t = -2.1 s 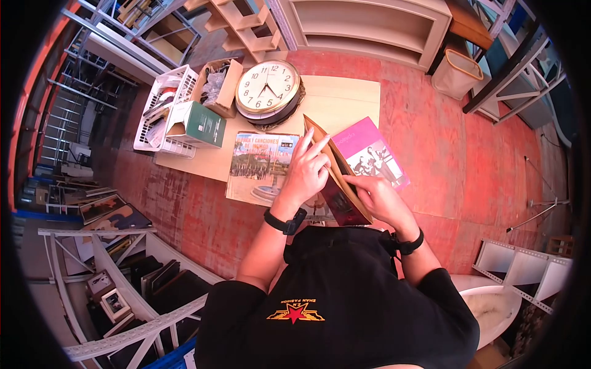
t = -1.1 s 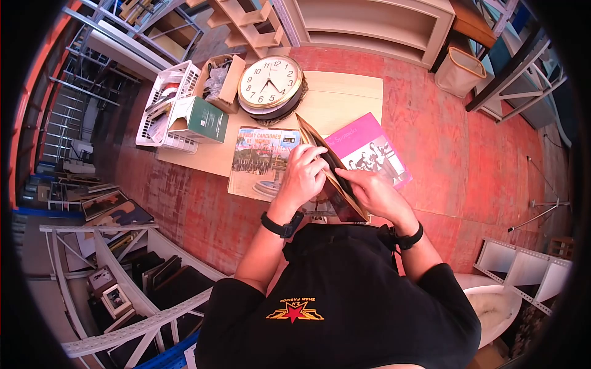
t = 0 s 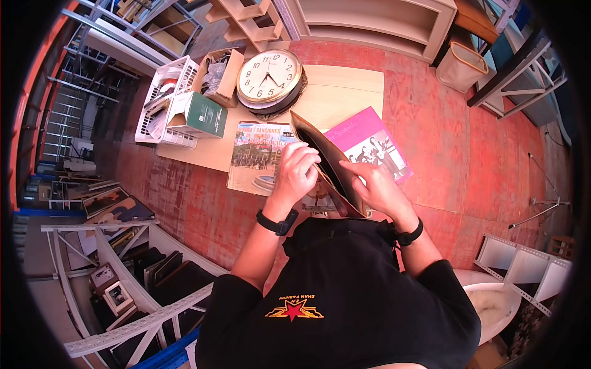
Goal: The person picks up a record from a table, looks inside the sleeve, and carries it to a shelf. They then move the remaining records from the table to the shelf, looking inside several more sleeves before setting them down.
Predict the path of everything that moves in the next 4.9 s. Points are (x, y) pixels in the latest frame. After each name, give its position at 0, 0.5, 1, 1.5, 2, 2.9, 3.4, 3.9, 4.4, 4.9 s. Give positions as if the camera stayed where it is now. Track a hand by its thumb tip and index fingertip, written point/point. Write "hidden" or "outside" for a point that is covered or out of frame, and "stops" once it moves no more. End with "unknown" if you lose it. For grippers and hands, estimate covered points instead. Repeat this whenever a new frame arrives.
pink gatefold record album: (349, 161) (346, 161) (338, 171) (340, 172) (339, 165) (351, 180) (315, 165) (268, 159) (263, 163) (260, 160)
stack of records with a plaza photo cover: (260, 157) (260, 157) (260, 157) (260, 157) (260, 157) (260, 157) (237, 162) (212, 158) (233, 166) (230, 164)
left hand: (312, 164)/(317, 160) (305, 167)/(313, 161) (290, 172)/(298, 166) (281, 179)/(293, 166) (309, 167)/(296, 145) (253, 192)/(247, 197) (236, 183)/(231, 185) (233, 171)/(237, 178) (234, 178)/(241, 180) (233, 189)/(236, 182)
right hand: (359, 178)/(346, 162) (355, 181)/(341, 163) (368, 168)/(369, 152) (402, 167)/(407, 166) (379, 193)/(362, 183) (388, 191)/(386, 185) (352, 169)/(349, 160) (295, 171)/(297, 165) (291, 178)/(295, 176) (295, 177)/(298, 181)

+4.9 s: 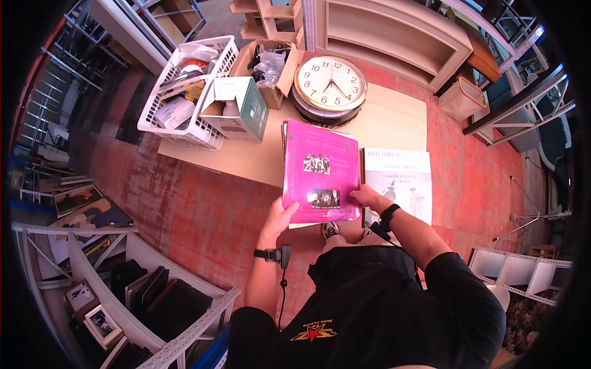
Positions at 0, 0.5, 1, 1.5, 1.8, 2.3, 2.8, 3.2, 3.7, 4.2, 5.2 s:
pink gatefold record album: (320, 173) (345, 171) (421, 175) (427, 181) (427, 171) (430, 174) (429, 174) (431, 175) (430, 177) (423, 180) (417, 189)
stack of records with a plaza photo cover: (319, 175) (328, 144) (429, 157) (448, 171) (456, 162) (473, 165) (468, 166) (467, 168) (464, 170) (462, 179) (469, 191)
left hand: (296, 204)/(297, 197) (304, 211)/(304, 197) (367, 186)/(367, 180) (397, 188)/(391, 174) (389, 165)/(385, 171) (382, 158)/(387, 165) (384, 157)/(387, 156) (387, 158)/(388, 155) (384, 159)/(388, 170) (383, 166)/(387, 171) (396, 196)/(391, 182)
right hand: (351, 194)/(352, 198) (373, 173)/(371, 168) (444, 177)/(445, 166) (456, 185)/(458, 169) (461, 167)/(453, 164) (464, 157)/(458, 164) (466, 157)/(455, 161) (469, 162)/(458, 159) (470, 163)/(458, 160) (436, 186)/(437, 176) (437, 200)/(438, 194)

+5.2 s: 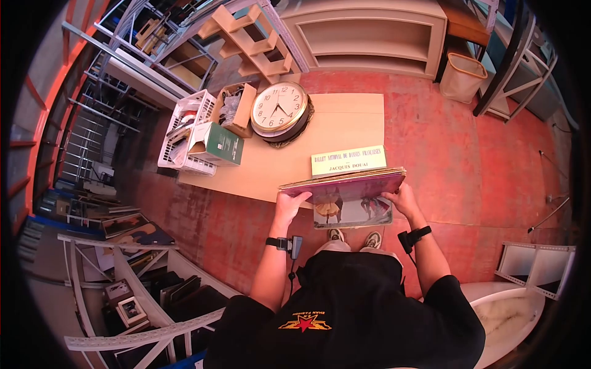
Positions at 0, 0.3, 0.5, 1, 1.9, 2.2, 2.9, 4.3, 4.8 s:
pink gatefold record album: (344, 185) (344, 186) (344, 185) (333, 190) (379, 279) (350, 357) outside outside outside
stack of records with a plaza photo cover: (343, 177) (342, 176) (342, 175) (331, 176) (415, 265) (386, 367) hidden hidden outside
left hand: (309, 195)/(305, 182) (310, 192)/(306, 182) (310, 191)/(306, 182) (300, 188)/(299, 178) (360, 242)/(374, 232) (349, 333)/(362, 333) outside outside outside
right hand: (383, 194)/(385, 188) (385, 195)/(385, 188) (384, 195)/(385, 188) (377, 208)/(379, 201) (356, 322)/(371, 321) (322, 368)/outside outside outside outside

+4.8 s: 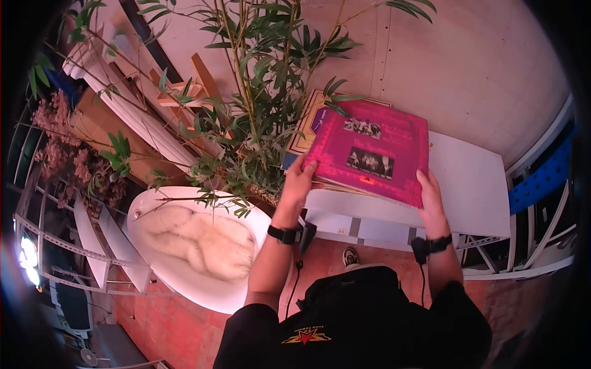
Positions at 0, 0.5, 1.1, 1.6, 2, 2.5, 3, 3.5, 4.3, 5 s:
pink gatefold record album: (369, 149) (346, 128) (347, 128) (348, 128) (348, 129) (350, 130) (349, 136) (345, 145) (363, 141) (341, 152)
stack of records with a plaza photo cover: (356, 191) (340, 175) (341, 175) (341, 175) (341, 175) (342, 176) (345, 186) (342, 195) (344, 191) (343, 198)
left hand: (314, 161)/(316, 154) (297, 141)/(293, 138) (299, 138)/(294, 139) (300, 138)/(293, 144) (303, 136)/(294, 143) (297, 135)/(291, 143) (295, 150)/(289, 150) (293, 158)/(287, 160) (317, 152)/(309, 155) (293, 166)/(282, 166)
right hand: (420, 171)/(415, 161) (385, 139)/(380, 138) (385, 139)/(382, 140) (386, 139)/(382, 139) (386, 139)/(383, 139) (391, 138)/(387, 138) (391, 147)/(387, 144) (390, 159)/(389, 152) (410, 157)/(409, 149) (382, 167)/(385, 153)

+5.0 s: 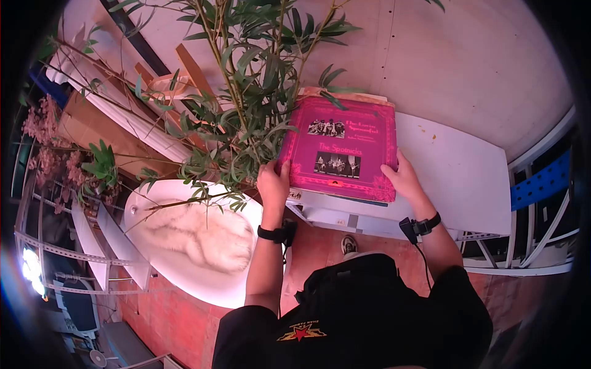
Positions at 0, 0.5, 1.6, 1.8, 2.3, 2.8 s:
pink gatefold record album: (340, 148) (341, 143) (339, 129) stops
stack of records with a plaza photo cover: (342, 196) hidden (336, 176) stops
left hand: (288, 163)/(276, 162) (306, 190)/(285, 154) (306, 176)/(285, 138) (306, 178)/(286, 138) (304, 176)/(285, 141) (259, 228)/(257, 226)
right hand: (384, 164)/(387, 148) (374, 200)/(389, 158) (375, 159)/(382, 135) (375, 160)/(384, 136) (377, 166)/(387, 144) (403, 181)/(403, 186)

